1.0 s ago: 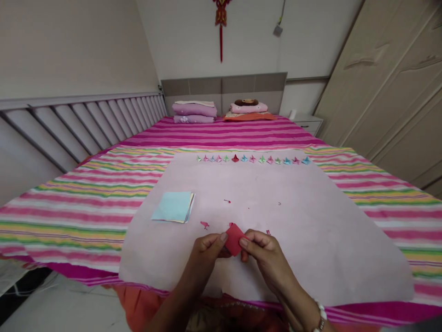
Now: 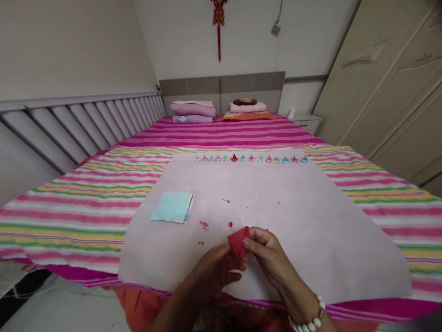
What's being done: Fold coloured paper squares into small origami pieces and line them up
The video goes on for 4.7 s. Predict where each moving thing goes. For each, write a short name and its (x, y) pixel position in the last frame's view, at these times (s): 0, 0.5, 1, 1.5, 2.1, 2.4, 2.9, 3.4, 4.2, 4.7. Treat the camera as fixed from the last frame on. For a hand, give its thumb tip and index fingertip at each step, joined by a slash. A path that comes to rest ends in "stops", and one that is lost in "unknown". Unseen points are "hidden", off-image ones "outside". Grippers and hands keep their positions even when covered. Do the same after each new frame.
red origami paper: (238, 242) (234, 243) (235, 245) (237, 248) (231, 242) (235, 248) (237, 247) (234, 240) (238, 252) (238, 251)
left hand: (232, 243)/(240, 251) (232, 242)/(232, 248) (233, 244)/(236, 242) (233, 245)/(233, 250) (237, 249)/(228, 225) (235, 242)/(234, 250) (236, 243)/(238, 245) (236, 244)/(236, 255) (233, 253)/(233, 260) (233, 251)/(231, 259)
right hand: (243, 239)/(244, 245) (237, 243)/(237, 245) (238, 245)/(240, 243) (241, 248)/(242, 245) (235, 241)/(238, 246) (234, 245)/(237, 249) (243, 243)/(241, 246) (243, 241)/(247, 248) (239, 243)/(238, 249) (237, 241)/(236, 248)

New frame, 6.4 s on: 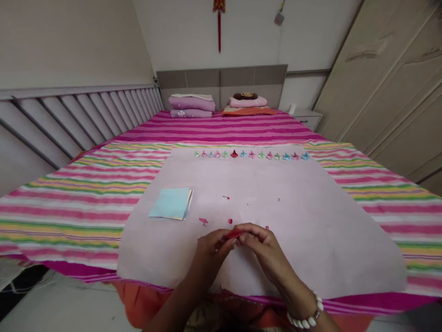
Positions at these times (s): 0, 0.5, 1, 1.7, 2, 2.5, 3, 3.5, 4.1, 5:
left hand: (235, 240)/(239, 237) (235, 234)/(236, 235) (231, 231)/(231, 246) (231, 234)/(230, 243) (230, 235)/(229, 240) (235, 241)/(227, 239) (235, 242)/(233, 242) (231, 240)/(232, 242) (236, 240)/(228, 228) (234, 244)/(236, 239)
right hand: (239, 237)/(235, 230) (233, 240)/(235, 240) (225, 244)/(228, 254) (230, 238)/(232, 251) (236, 240)/(238, 231) (236, 241)/(237, 235) (236, 242)/(238, 240) (239, 244)/(238, 244) (234, 239)/(238, 245) (238, 237)/(240, 243)

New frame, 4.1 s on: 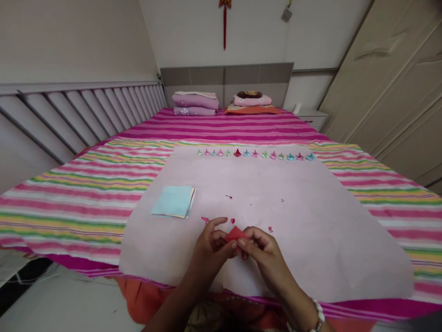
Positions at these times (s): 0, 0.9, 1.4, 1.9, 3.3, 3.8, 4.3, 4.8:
red origami paper: (235, 235) (239, 236) (237, 237) (238, 239) (240, 253) (234, 236) (237, 224) (235, 217)
left hand: (239, 240)/(231, 227) (237, 244)/(239, 239) (239, 246)/(239, 230) (241, 245)/(243, 239) (238, 244)/(232, 261) (231, 228)/(227, 245) (229, 225)/(231, 226) (230, 216)/(233, 217)
right hand: (238, 239)/(241, 245) (241, 237)/(243, 243) (243, 240)/(244, 246) (244, 240)/(245, 246) (240, 241)/(245, 254) (239, 228)/(237, 238) (241, 219)/(238, 222) (237, 210)/(234, 215)

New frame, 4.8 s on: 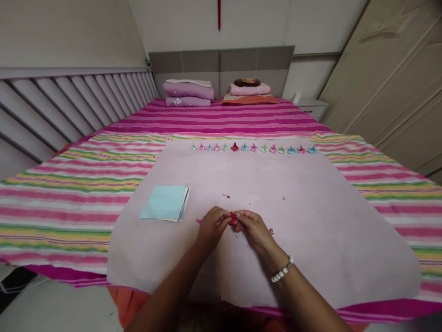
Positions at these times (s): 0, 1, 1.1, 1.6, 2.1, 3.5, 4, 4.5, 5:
red origami paper: (233, 219) (228, 215) (228, 215) (229, 214) (228, 213) (183, 148) stops
left hand: (227, 218)/(231, 219) (223, 214)/(226, 215) (222, 214)/(224, 214) (219, 215)/(226, 215) (219, 218)/(228, 216) (185, 150)/(181, 148) unknown

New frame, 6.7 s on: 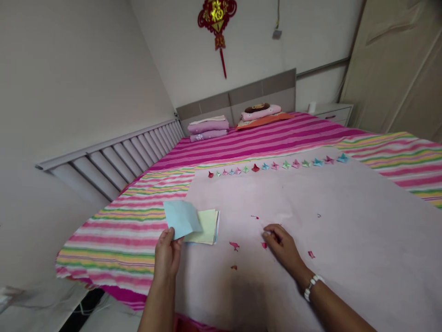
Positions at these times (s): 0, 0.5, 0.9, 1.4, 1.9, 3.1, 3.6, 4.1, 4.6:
light blue paper square: (182, 219) (227, 233) (258, 248) (264, 270) (265, 299) (261, 293) (249, 274) (244, 263) (247, 268)
left hand: (174, 226)/(174, 229) (215, 248)/(215, 247) (268, 291)/(277, 280) (237, 259)/(223, 239) (242, 265)/(250, 266) (260, 273)/(265, 263) (231, 247)/(240, 247) (242, 258)/(249, 249) (253, 271)/(255, 252)
right hand: (264, 232)/(264, 232) (270, 238)/(265, 240) (267, 259)/(260, 252) (274, 253)/(262, 252) (272, 257)/(264, 265) (258, 264)/(261, 249) (265, 274)/(267, 270) (282, 283)/(273, 247) (276, 288)/(272, 286)

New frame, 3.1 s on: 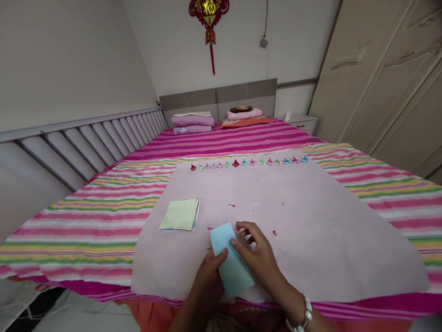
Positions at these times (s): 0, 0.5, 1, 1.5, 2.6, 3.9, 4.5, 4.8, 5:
light blue paper square: (231, 259) (223, 244) (220, 235) (222, 238) (224, 238) (241, 253) (238, 255) (241, 264) (239, 264)
left hand: (232, 247)/(237, 240) (209, 227)/(217, 227) (218, 233)/(224, 227) (227, 243)/(229, 230) (231, 243)/(230, 254) (234, 253)/(234, 243) (232, 253)/(232, 254) (237, 256)/(234, 262) (233, 253)/(228, 261)
right hand: (231, 239)/(235, 228) (236, 245)/(238, 244) (249, 250)/(244, 224) (244, 255)/(241, 253) (236, 247)/(244, 253) (246, 236)/(252, 240) (243, 248)/(243, 242) (238, 254)/(239, 259) (244, 245)/(246, 250)

